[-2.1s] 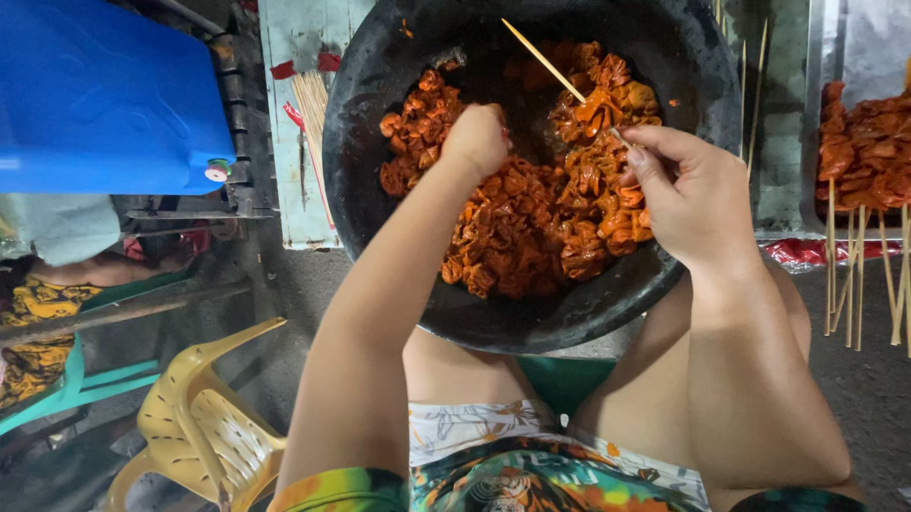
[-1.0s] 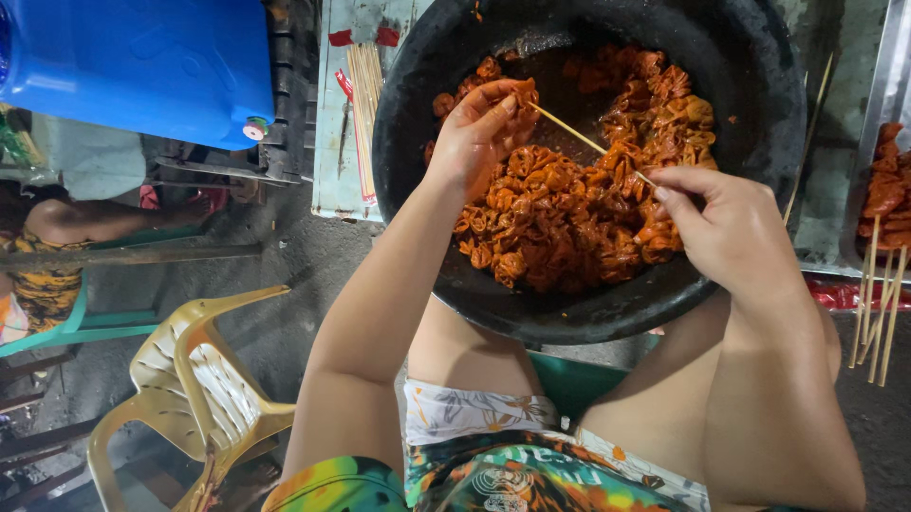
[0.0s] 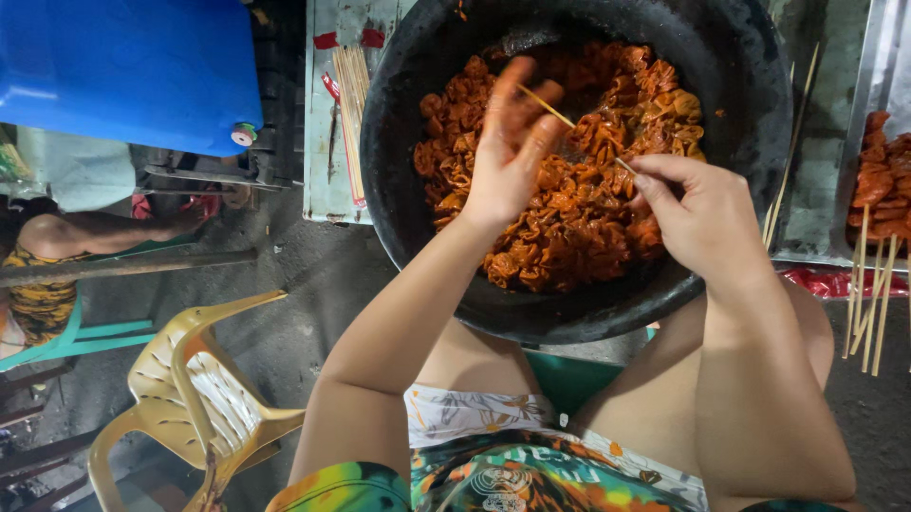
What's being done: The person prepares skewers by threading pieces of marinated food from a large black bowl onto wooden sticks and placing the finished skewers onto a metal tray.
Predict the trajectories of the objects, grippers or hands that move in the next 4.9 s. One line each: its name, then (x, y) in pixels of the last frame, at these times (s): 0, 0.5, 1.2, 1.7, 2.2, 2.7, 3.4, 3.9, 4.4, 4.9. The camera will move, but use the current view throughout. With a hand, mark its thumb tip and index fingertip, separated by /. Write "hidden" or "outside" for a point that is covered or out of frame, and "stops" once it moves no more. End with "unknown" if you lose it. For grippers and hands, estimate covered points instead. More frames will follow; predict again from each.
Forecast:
wooden skewer with marinated meat: (587, 134) (585, 127) (638, 99) (635, 102) (636, 109) (614, 128) (612, 133) (614, 128) (637, 142) (631, 89)
marinated meat piece: (581, 131) (595, 128) (645, 103) (640, 105) (641, 109) (617, 129) (614, 134) (618, 131) (643, 147) (630, 86)
stringy marinated meat piece: hidden hidden hidden hidden (568, 108) (534, 83) (536, 82) (539, 81) (539, 92) (621, 152)
left hand: (550, 127)/(532, 75) (603, 134)/(604, 109) (575, 127)/(585, 119) (568, 174)/(594, 155) (560, 107)/(553, 98) (522, 82)/(528, 59) (511, 75)/(524, 69) (515, 77)/(522, 74) (521, 89)/(520, 80) (611, 158)/(610, 144)
right hand: (641, 177)/(635, 163) (645, 174)/(639, 157) (693, 161)/(688, 146) (687, 165)/(680, 150) (694, 166)/(686, 152) (675, 179)/(671, 160) (675, 180)/(670, 162) (682, 181)/(674, 163) (701, 194)/(699, 190) (637, 171)/(655, 143)

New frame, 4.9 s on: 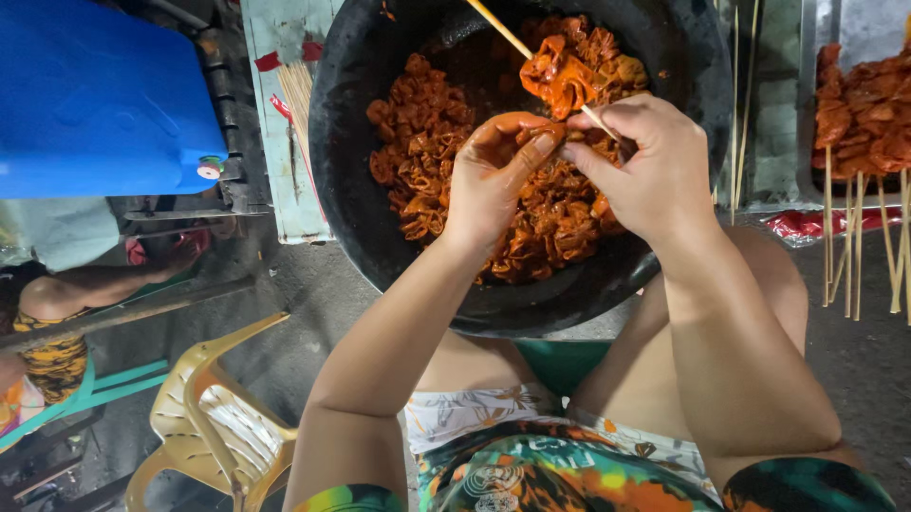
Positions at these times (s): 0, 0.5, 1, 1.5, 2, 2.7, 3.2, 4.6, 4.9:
wooden skewer with marinated meat: (548, 71) (541, 93) (522, 110) (589, 74) (530, 115) (574, 72) (709, 33) (548, 105) (537, 112)
marinated meat piece: (547, 68) (543, 93) (525, 112) (590, 72) (531, 116) (575, 73) (710, 25) (549, 106) (539, 112)
stringy marinated meat piece: (552, 135) (552, 148) (556, 154) (556, 145) (548, 156) (552, 148) (533, 145) (541, 157) (546, 164)
left hand: (544, 143)/(542, 128) (536, 142)/(537, 130) (554, 153)/(546, 134) (547, 150)/(542, 131) (544, 150)/(541, 134) (548, 150)/(545, 132) (525, 146)/(521, 130) (529, 159)/(527, 138) (529, 157)/(528, 136)
right hand: (571, 152)/(583, 121) (570, 168)/(582, 139) (575, 156)/(585, 143) (580, 149)/(587, 147) (566, 166)/(576, 144) (567, 162)/(570, 153) (636, 122)/(639, 124) (562, 172)/(580, 149) (576, 159)/(581, 148)

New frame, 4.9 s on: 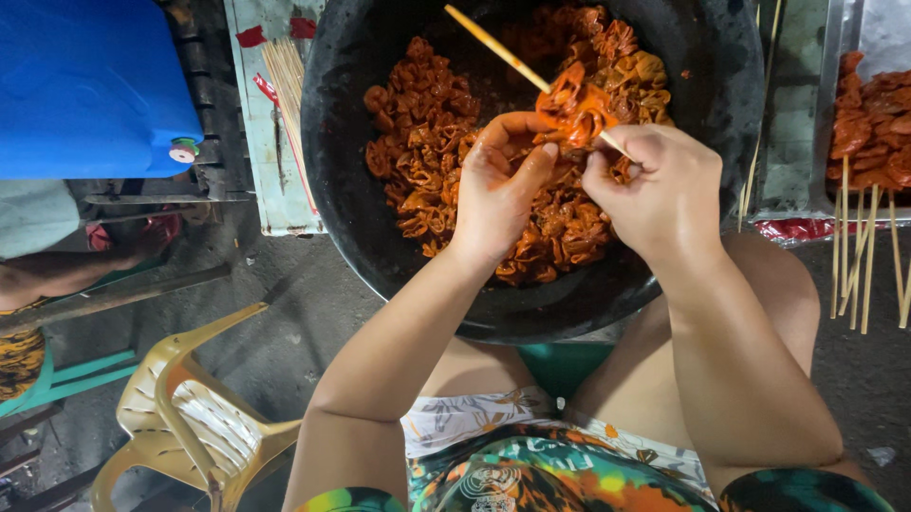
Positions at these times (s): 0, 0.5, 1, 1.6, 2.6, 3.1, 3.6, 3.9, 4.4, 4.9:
wooden skewer with marinated meat: (561, 100) (588, 75) (790, 21) (585, 93) (556, 110) (636, 74) outside (854, 1) (613, 135) (596, 150)
marinated meat piece: (564, 100) (590, 77) (588, 85) (587, 94) (559, 108) (638, 75) (629, 100) (624, 115) (616, 137) (599, 151)
stringy marinated meat piece: (567, 156) (542, 138) (520, 137) (534, 146) (571, 166) (552, 159) (536, 153) (533, 141) (485, 126) (486, 120)
left hand: (549, 148)/(548, 125) (523, 145)/(518, 127) (503, 140)/(499, 126) (528, 149)/(528, 132) (573, 177)/(569, 161) (540, 169)/(554, 159) (522, 165)/(538, 141) (521, 158)/(536, 130) (456, 124)/(478, 97) (474, 124)/(480, 91)
right hand: (598, 153)/(605, 141) (622, 137)/(630, 129) (756, 99)/(750, 89) (604, 159)/(632, 140) (597, 159)/(599, 146) (651, 120)/(653, 142) (839, 96)/(852, 75) (826, 97)/(861, 40) (692, 171)/(682, 151) (684, 177)/(669, 158)

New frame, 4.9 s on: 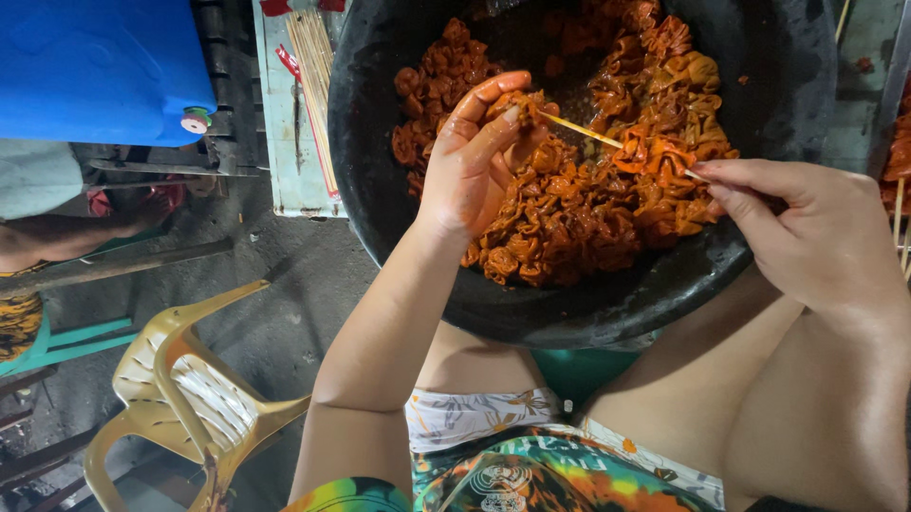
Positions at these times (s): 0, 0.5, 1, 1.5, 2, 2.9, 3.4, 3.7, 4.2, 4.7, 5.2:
wooden skewer with marinated meat: (633, 149) (621, 144) (604, 134) (602, 136) (598, 137) (656, 58) (679, 65) (681, 62) (682, 55) (669, 62) (662, 64)
marinated meat piece: (636, 151) (623, 144) (609, 138) (608, 140) (604, 140) hidden hidden hidden hidden hidden hidden
stringy marinated meat piece: (524, 110) (534, 107) (537, 101) (525, 100) (544, 105) (640, 43) (667, 51) (670, 50) (672, 43) (659, 47) (653, 46)
marinated meat piece: hidden hidden hidden hidden hidden hidden hidden hidden hidden (557, 91) (525, 90)
left hand: (511, 113)/(519, 79) (507, 105)/(519, 94) (515, 118)/(511, 73) (488, 93)/(485, 75) (520, 103)/(540, 94) (556, 102)/(557, 63) (505, 133)/(506, 118) (518, 121)/(514, 114) (543, 73)/(554, 48) (558, 93)/(565, 71) (539, 87)/(535, 78)
right hand: (725, 183)/(710, 162) (704, 180)/(695, 156) (685, 175)/(678, 154) (687, 178)/(677, 156) (678, 179)/(671, 159) (721, 135)/(722, 110) (747, 136)/(746, 111) (744, 136)/(747, 114) (747, 134)/(752, 108) (740, 134)/(743, 111) (734, 135)/(737, 113)

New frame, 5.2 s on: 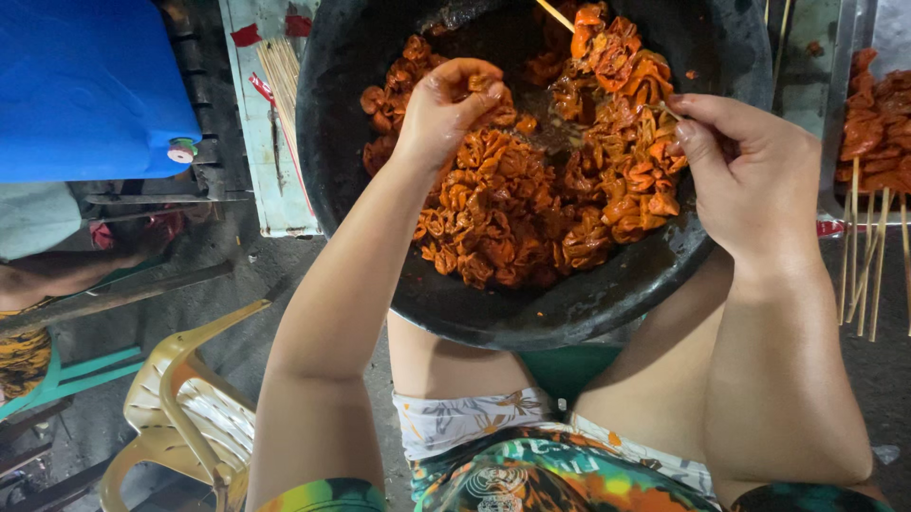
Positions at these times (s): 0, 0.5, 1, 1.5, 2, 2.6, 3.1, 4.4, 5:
wooden skewer with marinated meat: (609, 57) (615, 55) (617, 55) (579, 90) (572, 98) (565, 100) (557, 104) (547, 97) (547, 72)
stringy marinated meat piece: (598, 40) (604, 36) (604, 37) (566, 80) (554, 88) (548, 90) (541, 95) (545, 94) (557, 81)
marinated meat piece: hidden hidden (518, 47) (478, 50) (480, 48) (489, 55) (487, 61) (495, 55) (513, 31)
left hand: (500, 87)/(496, 78) (503, 106)/(502, 80) (519, 57)/(519, 47) (466, 62)/(468, 24) (468, 53)/(471, 33) (468, 52)/(473, 21) (484, 65)/(481, 33) (515, 69)/(521, 55) (502, 95)/(489, 31)
right hand: (686, 122)/(687, 99) (689, 120)/(690, 95) (693, 116)/(694, 94) (664, 140)/(661, 123) (655, 146)/(649, 125) (649, 150)/(645, 128) (632, 152)/(630, 128) (615, 158)/(612, 135) (626, 145)/(621, 142)

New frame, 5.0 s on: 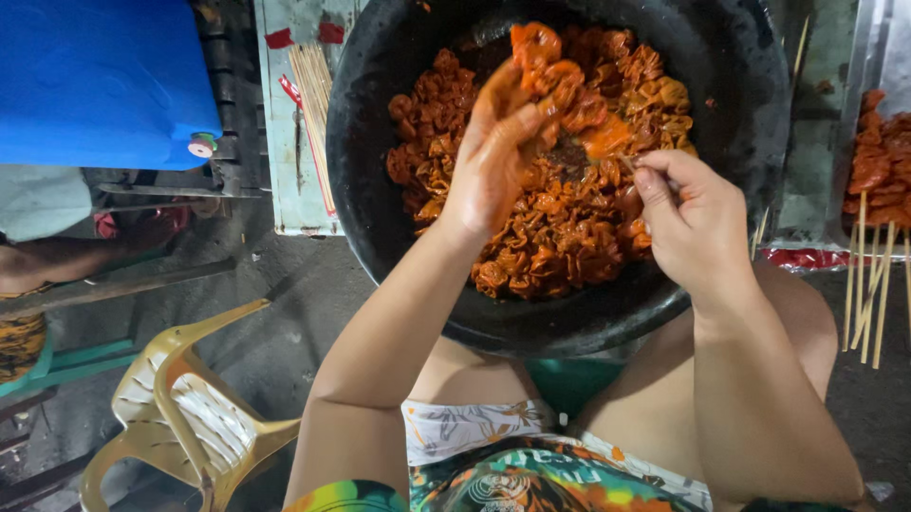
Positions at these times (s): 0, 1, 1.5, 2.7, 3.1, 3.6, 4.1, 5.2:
wooden skewer with marinated meat: (569, 100) (540, 138) (540, 191) outside outside outside hidden hidden
marinated meat piece: (541, 60) (496, 95) (505, 154) hidden outside hidden hidden hidden
left hand: (528, 117)/(517, 57) (471, 84)/(489, 64) (489, 136)/(514, 111) (510, 251)/(502, 224) (507, 253)/(505, 233) (506, 248)/(500, 225) (502, 261)/(500, 243) (506, 260)/(501, 237)
right hand: (639, 173)/(635, 170) (615, 199)/(603, 195) (598, 254)/(586, 251) outside outside outside (774, 142)/(769, 146) (823, 195)/(825, 179)

